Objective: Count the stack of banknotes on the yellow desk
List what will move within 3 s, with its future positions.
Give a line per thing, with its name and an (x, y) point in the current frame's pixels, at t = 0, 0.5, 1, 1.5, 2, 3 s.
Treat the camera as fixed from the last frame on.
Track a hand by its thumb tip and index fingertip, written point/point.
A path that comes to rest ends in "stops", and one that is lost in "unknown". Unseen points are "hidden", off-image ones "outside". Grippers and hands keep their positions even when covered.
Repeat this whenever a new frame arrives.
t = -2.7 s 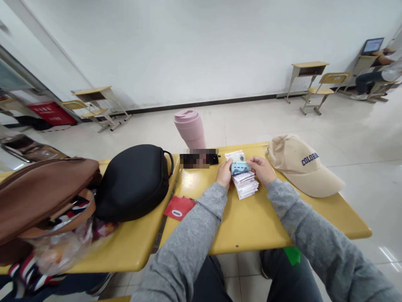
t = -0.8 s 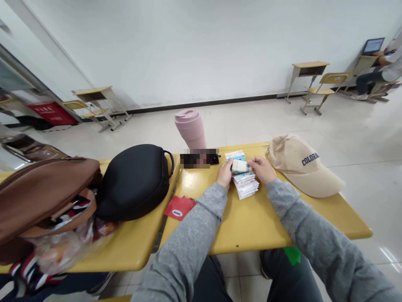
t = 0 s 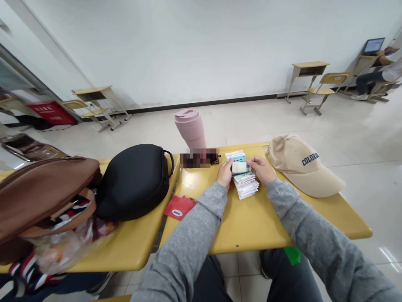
left hand: (234, 157)/(236, 161) (235, 158)/(237, 160) (241, 162)/(239, 161) (234, 158)/(236, 161) stops

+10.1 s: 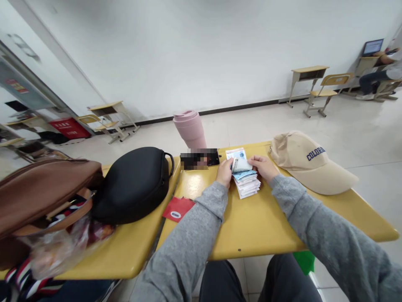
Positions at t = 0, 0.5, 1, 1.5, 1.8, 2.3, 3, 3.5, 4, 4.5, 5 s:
left hand: (234, 158)/(235, 161) (238, 161)/(238, 160) (243, 165)/(240, 159) (238, 159)/(239, 159) (236, 157)/(237, 160) (236, 157)/(238, 161) (236, 157)/(238, 160) (236, 156)/(238, 160) (237, 157)/(238, 159) (241, 161)/(240, 160) (238, 158)/(239, 160)

